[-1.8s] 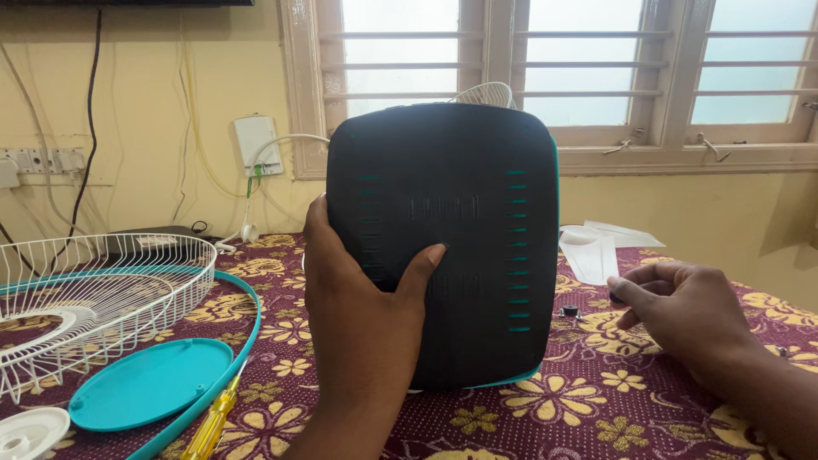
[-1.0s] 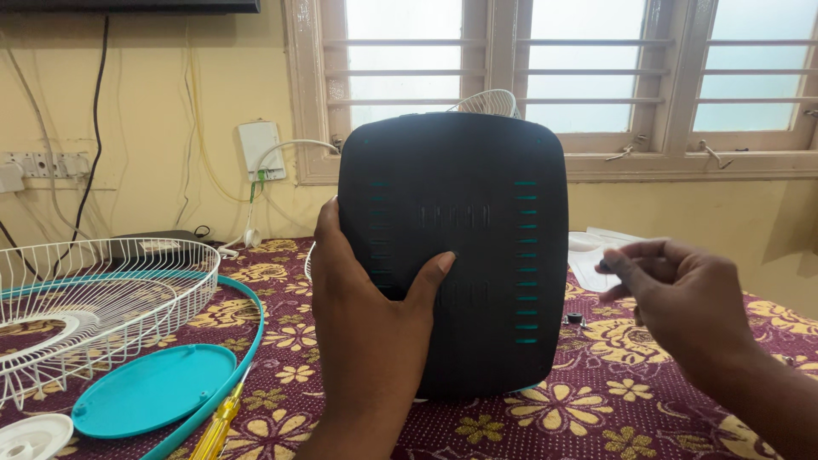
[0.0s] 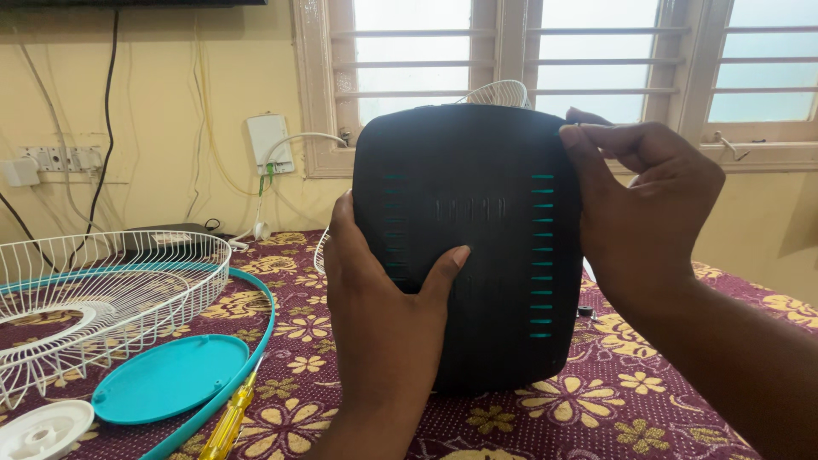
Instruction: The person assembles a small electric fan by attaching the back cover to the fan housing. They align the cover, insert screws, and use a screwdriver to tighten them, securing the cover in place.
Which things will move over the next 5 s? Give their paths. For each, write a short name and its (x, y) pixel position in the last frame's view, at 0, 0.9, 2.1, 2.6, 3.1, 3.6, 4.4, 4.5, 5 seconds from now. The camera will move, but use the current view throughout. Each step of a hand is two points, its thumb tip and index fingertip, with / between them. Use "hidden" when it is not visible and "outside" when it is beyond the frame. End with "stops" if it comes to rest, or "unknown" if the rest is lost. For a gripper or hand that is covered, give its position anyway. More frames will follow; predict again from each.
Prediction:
small black rubber foot: (569, 126) (590, 128) (559, 131) (559, 132) (559, 131) (554, 132) (565, 135) (566, 134) (563, 125)
left hand: (463, 252)/(348, 193) (462, 254)/(343, 192) (463, 256)/(345, 193) (464, 253)/(345, 185) (459, 234)/(383, 154) (535, 172)/(519, 106) (499, 274)/(332, 223) (497, 281)/(346, 225) (495, 256)/(341, 198)
right hand: (565, 130)/(571, 133) (589, 141)/(595, 141) (562, 146)/(567, 140) (559, 146)/(562, 140) (561, 147)/(565, 144) (556, 148)/(561, 148) (567, 143)/(572, 140) (570, 144)/(574, 144) (566, 135)/(569, 130)

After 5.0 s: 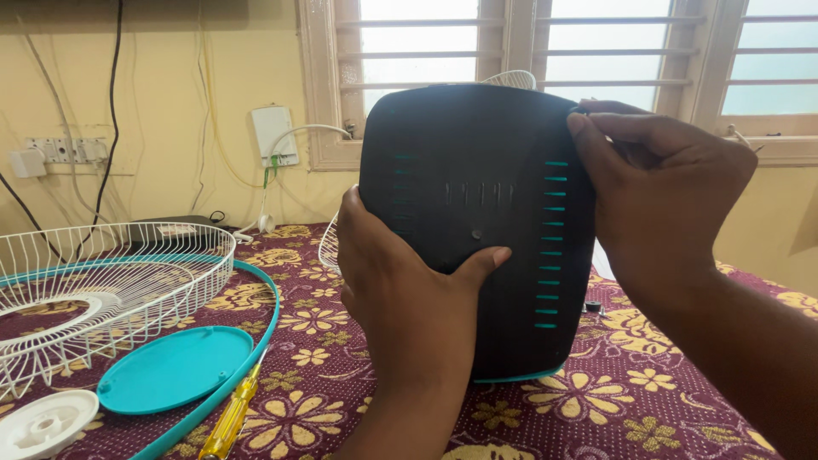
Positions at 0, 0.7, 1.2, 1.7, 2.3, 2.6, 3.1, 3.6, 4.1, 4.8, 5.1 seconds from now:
left hand: (503, 249)/(345, 188) (503, 255)/(346, 187) (500, 259)/(343, 183) (573, 180)/(524, 92) (567, 156)/(557, 109) (565, 151)/(561, 108) (563, 144)/(554, 105) (571, 131)/(562, 107) (574, 135)/(553, 103) (576, 133)/(560, 109) (573, 131)/(558, 108)
right hand: (581, 123)/(584, 117) (575, 131)/(578, 125) (576, 132)/(579, 126) (575, 128)/(577, 119) (571, 129)/(575, 121) (574, 134)/(578, 122) (565, 129)/(571, 121) (573, 129)/(576, 120) (619, 101)/(627, 108) (620, 103)/(615, 106) (616, 106)/(613, 108)

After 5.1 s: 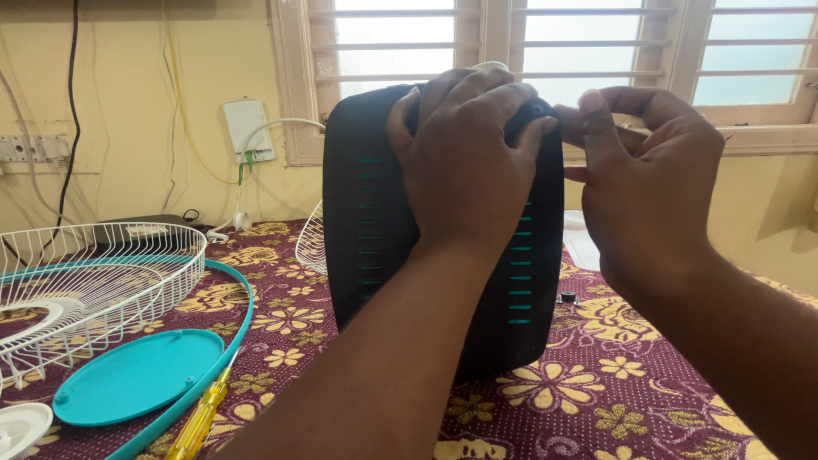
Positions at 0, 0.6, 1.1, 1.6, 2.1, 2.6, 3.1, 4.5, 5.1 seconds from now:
black vented fan base cover: (444, 233) (439, 235) (438, 239) (438, 236) (434, 245) (435, 245) (436, 247) (447, 241) (448, 240)
small black rubber foot: (537, 110) (536, 108) (536, 113) (536, 109) (528, 111) (500, 149) (403, 197) (423, 193) (424, 196)
left hand: (543, 126)/(527, 102) (540, 123)/(527, 102) (541, 126)/(521, 107) (542, 123)/(520, 102) (535, 125)/(514, 109) (514, 158)/(485, 143) (416, 204)/(392, 210) (438, 198)/(410, 200) (440, 201)/(411, 207)
right hand: (584, 99)/(582, 102) (582, 99)/(581, 105) (592, 103)/(589, 105) (594, 99)/(591, 102) (591, 102)/(590, 104) (654, 146)/(616, 177) (632, 165)/(585, 203) (629, 163)/(585, 199) (625, 168)/(580, 196)

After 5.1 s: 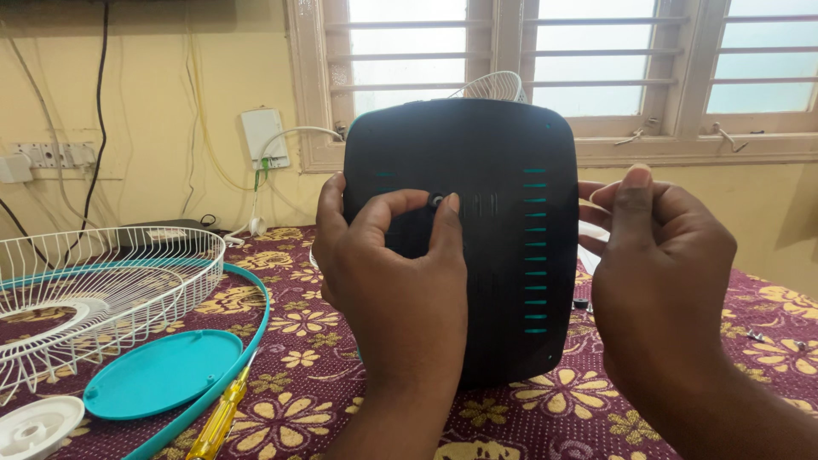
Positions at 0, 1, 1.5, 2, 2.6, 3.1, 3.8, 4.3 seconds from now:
small black rubber foot: (437, 201) (430, 199) (428, 202) (431, 204) (441, 196) (532, 147) (556, 133) (558, 131)
small silver screw: hidden hidden hidden hidden (576, 200) (584, 199) (597, 197) (601, 197)
left hand: (452, 205)/(424, 211) (445, 206)/(416, 209) (443, 208)/(417, 211) (446, 209)/(419, 213) (453, 201)/(427, 196) (544, 155)/(526, 139) (562, 145)/(544, 124) (563, 142)/(546, 127)
right hand: (633, 173)/(590, 201) (588, 193)/(553, 227) (584, 193)/(551, 229) (577, 197)/(548, 232) (550, 198)/(531, 234) (560, 198)/(536, 229) (575, 195)/(545, 226) (579, 198)/(547, 225)

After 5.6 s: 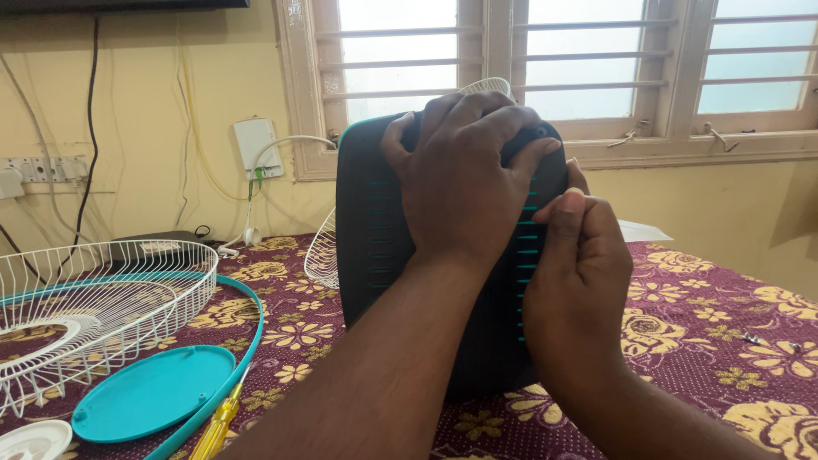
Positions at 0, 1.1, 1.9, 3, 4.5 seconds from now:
right hand: (568, 199)/(539, 227) (567, 115)/(569, 116) (555, 128)/(550, 126) (548, 144)/(550, 136) (573, 146)/(567, 145)

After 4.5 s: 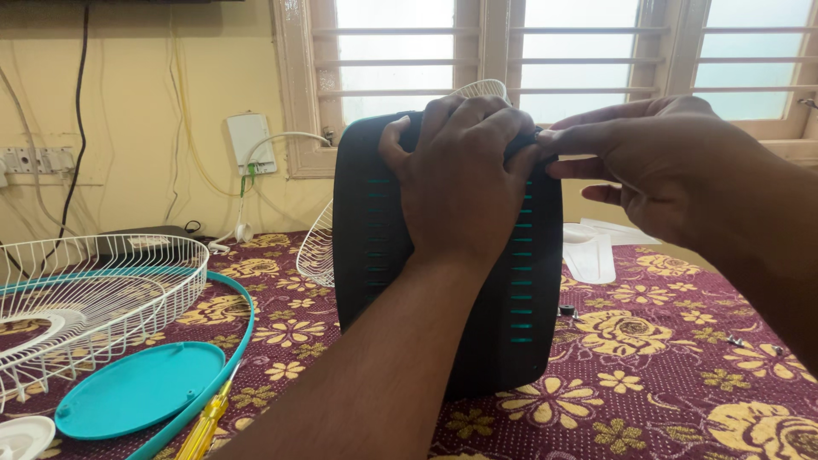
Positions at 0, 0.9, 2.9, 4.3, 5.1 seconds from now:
yellow-handled screwdriver: (210, 417) (210, 417) (220, 404) (615, 438) (671, 394)
left hand: (540, 146)/(523, 128) (546, 147)/(524, 132) (548, 160)/(530, 140) (543, 157)/(520, 140) (536, 157)/(514, 137)
right hand: (575, 148)/(569, 148) (622, 130)/(618, 140) outside outside/(646, 423) (713, 398)/(722, 391)

